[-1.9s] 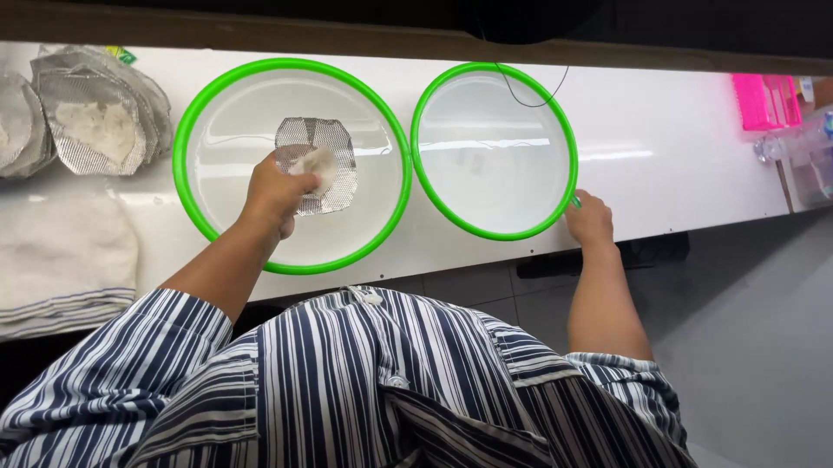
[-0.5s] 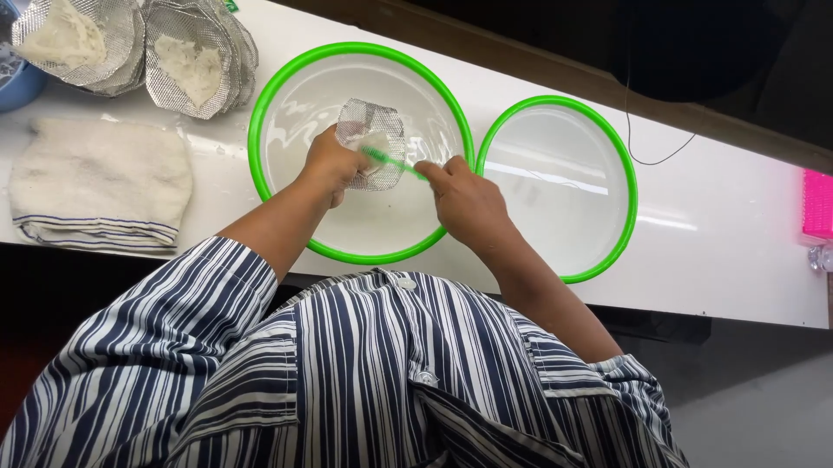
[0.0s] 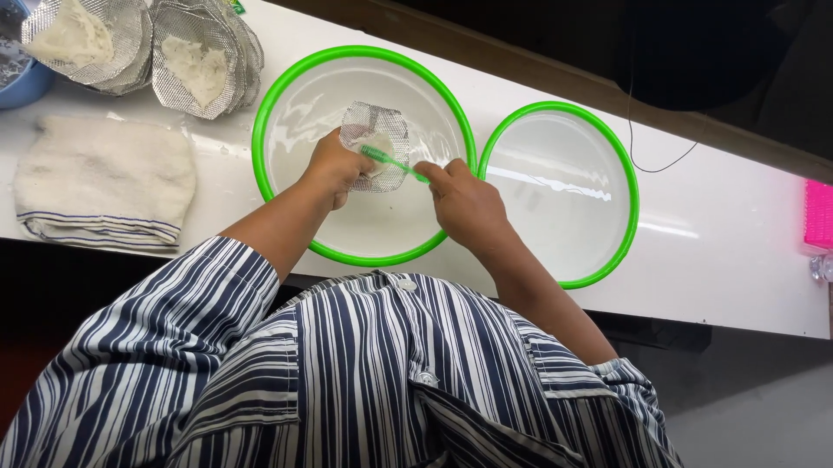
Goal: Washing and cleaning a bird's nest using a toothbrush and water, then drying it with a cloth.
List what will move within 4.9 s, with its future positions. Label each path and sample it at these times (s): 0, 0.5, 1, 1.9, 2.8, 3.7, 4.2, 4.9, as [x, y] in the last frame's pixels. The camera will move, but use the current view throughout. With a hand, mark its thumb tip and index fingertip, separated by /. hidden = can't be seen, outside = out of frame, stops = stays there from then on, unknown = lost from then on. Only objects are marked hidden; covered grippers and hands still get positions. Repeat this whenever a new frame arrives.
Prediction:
silver mesh tray: [375, 146] [378, 145] [378, 142] [375, 144] [366, 135] [369, 138] [369, 131] [367, 131]
white bird's nest piece: [375, 148] [378, 150] [374, 146] [374, 146] [364, 136] stops
left hand: [376, 170]/[364, 136] [378, 169]/[364, 136] [376, 167]/[362, 131] [374, 169]/[360, 131] [370, 158]/[354, 120] [369, 162]/[352, 124] [371, 153]/[353, 115] [365, 153]/[346, 113]

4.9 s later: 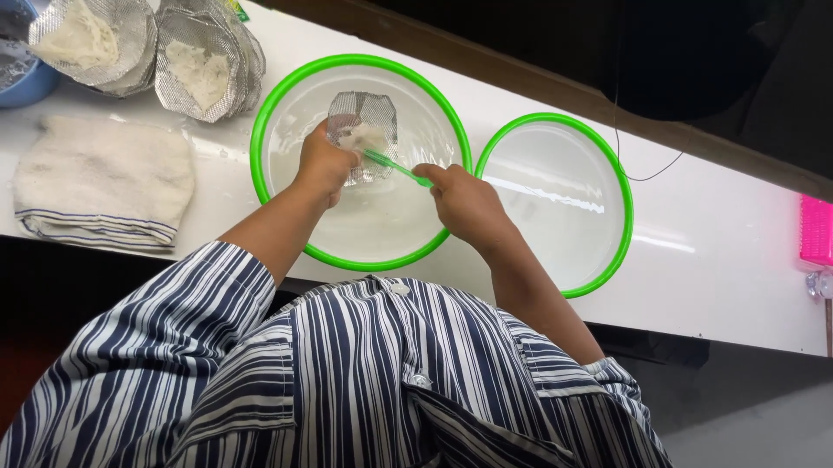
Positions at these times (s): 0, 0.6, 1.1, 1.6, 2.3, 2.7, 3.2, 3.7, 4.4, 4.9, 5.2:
green toothbrush: [413, 175] [418, 156] [434, 143] [417, 162] [440, 133] [400, 163] [421, 133] [394, 169] [401, 165] stops
left hand: [361, 158]/[343, 119] [364, 165]/[347, 124] [357, 168]/[337, 129] [364, 170]/[350, 131] [366, 159]/[354, 124] [366, 161]/[356, 130] [361, 160]/[349, 127] [363, 164]/[339, 120] [359, 161]/[334, 116] [358, 162]/[339, 121] [359, 161]/[341, 120]
right hand: [442, 183]/[422, 165] [440, 179]/[420, 161] [460, 167]/[441, 150] [445, 175]/[425, 160] [466, 164]/[451, 139] [425, 179]/[408, 165] [444, 161]/[430, 142] [422, 180]/[405, 166] [429, 175]/[412, 159] stops

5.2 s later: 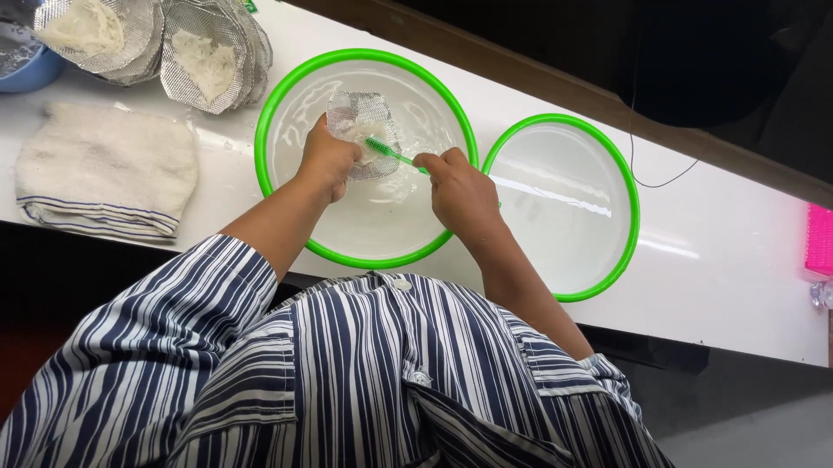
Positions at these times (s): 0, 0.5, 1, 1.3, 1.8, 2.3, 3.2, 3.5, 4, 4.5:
green toothbrush: [411, 162] [424, 149] [424, 149] [438, 138] [418, 153] [416, 161] [416, 158] [418, 139] [407, 155] [401, 166]
right hand: [439, 174]/[420, 160] [449, 169]/[432, 154] [447, 175]/[429, 159] [461, 168]/[446, 144] [442, 172]/[425, 156] [442, 172]/[424, 157] [442, 171]/[424, 155] [442, 167]/[427, 144] [431, 172]/[412, 156] [428, 178]/[406, 162]

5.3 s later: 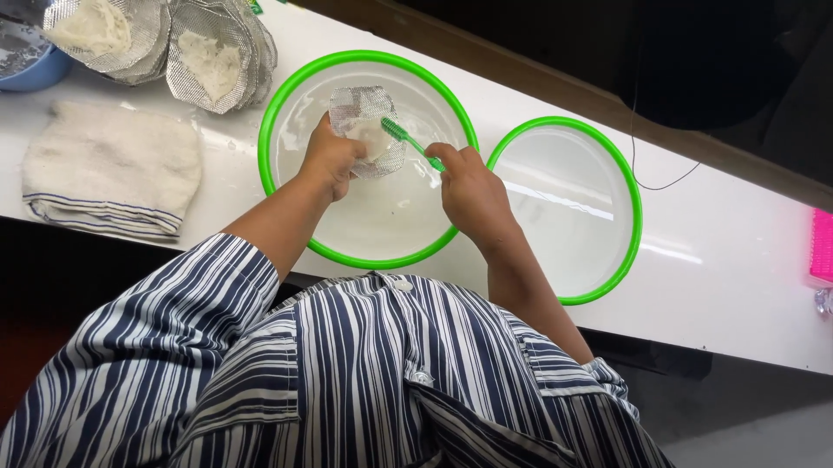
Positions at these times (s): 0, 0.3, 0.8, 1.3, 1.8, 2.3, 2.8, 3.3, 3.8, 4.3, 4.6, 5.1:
green toothbrush: [424, 152] [406, 168] [409, 170] [417, 161] [406, 156] [420, 153] [419, 157] [443, 127] [389, 170] [430, 128] [460, 131] [478, 131]
silver mesh tray: [367, 131] [367, 134] [370, 137] [370, 137] [376, 137] [371, 136] [365, 133] [366, 134] [388, 150] [387, 150] [377, 152] [378, 133]
white bird's nest piece: [370, 138] [371, 135] [374, 137] [374, 138] [379, 140] [374, 140] [369, 138] [369, 137] [385, 153] [396, 154] [418, 145] [435, 140]
left hand: [370, 154]/[350, 110] [371, 159]/[352, 109] [377, 161]/[358, 110] [374, 161]/[363, 119] [376, 164]/[365, 119] [371, 160]/[354, 117] [366, 160]/[340, 116] [365, 154]/[348, 114] [370, 116]/[366, 115] [362, 123]/[369, 113] [363, 126]/[372, 114] [360, 118]/[384, 104]
right hand: [450, 174]/[432, 154] [434, 182]/[413, 164] [430, 183]/[411, 164] [431, 179]/[411, 162] [434, 173]/[414, 154] [440, 175]/[419, 158] [445, 171]/[426, 157] [459, 157]/[447, 131] [397, 181]/[390, 165] [409, 142]/[402, 142] [435, 135]/[432, 134] [455, 129]/[451, 130]

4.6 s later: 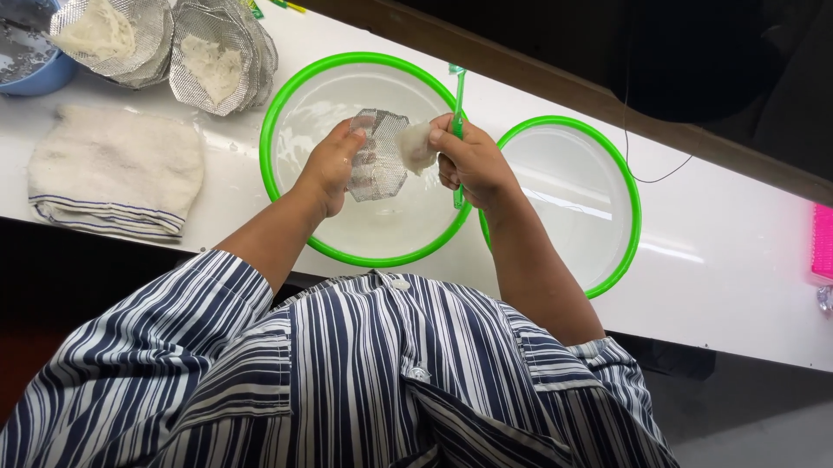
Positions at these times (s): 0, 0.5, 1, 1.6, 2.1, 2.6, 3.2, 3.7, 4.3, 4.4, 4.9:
green toothbrush: [458, 133] [476, 132] [489, 134] [467, 131] [453, 134] [433, 145] [419, 159] [428, 148] [412, 166] [425, 153] [444, 135]
silver mesh tray: [376, 155] [377, 136] [321, 88] [174, 167] [222, 181] stops
white bird's nest piece: [416, 147] [434, 142] [444, 141] [429, 148] [411, 149] [385, 141] [381, 150] [380, 145] [376, 153] stops
left hand: [362, 129]/[371, 117] [359, 121]/[383, 107] [303, 87]/[329, 82] [138, 154]/[129, 129] [333, 152]/[316, 105] [383, 150]/[381, 131] [380, 157]/[384, 139] [375, 157]/[382, 139] [380, 154]/[379, 136] [378, 155]/[377, 137] [373, 148]/[372, 126]
right hand: [434, 136]/[430, 136] [453, 131]/[449, 131] [465, 128]/[467, 135] [446, 134]/[449, 141] [430, 137]/[426, 134] [454, 164]/[444, 142] [445, 167]/[428, 155] [449, 161]/[432, 148] [438, 174]/[422, 159] [442, 173]/[426, 158] [465, 158]/[451, 138]

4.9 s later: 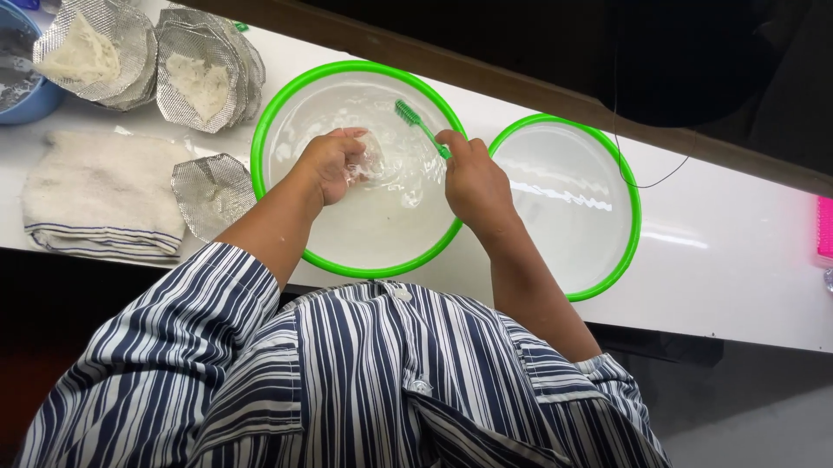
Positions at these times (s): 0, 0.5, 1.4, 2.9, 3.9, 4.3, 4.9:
green toothbrush: [433, 139] [412, 178] [428, 148] [432, 129] [398, 159] [419, 136] [434, 135]
left hand: [365, 154]/[362, 132] [363, 153]/[351, 125] [368, 161]/[363, 127] [363, 166]/[358, 123] [359, 157]/[361, 123] [377, 157]/[373, 103] [366, 155]/[370, 125]
right hand: [456, 162]/[441, 142] [436, 191]/[420, 175] [446, 176]/[433, 156] [452, 153]/[439, 131] [421, 170]/[408, 150] [391, 143]/[393, 141] [452, 166]/[440, 141]

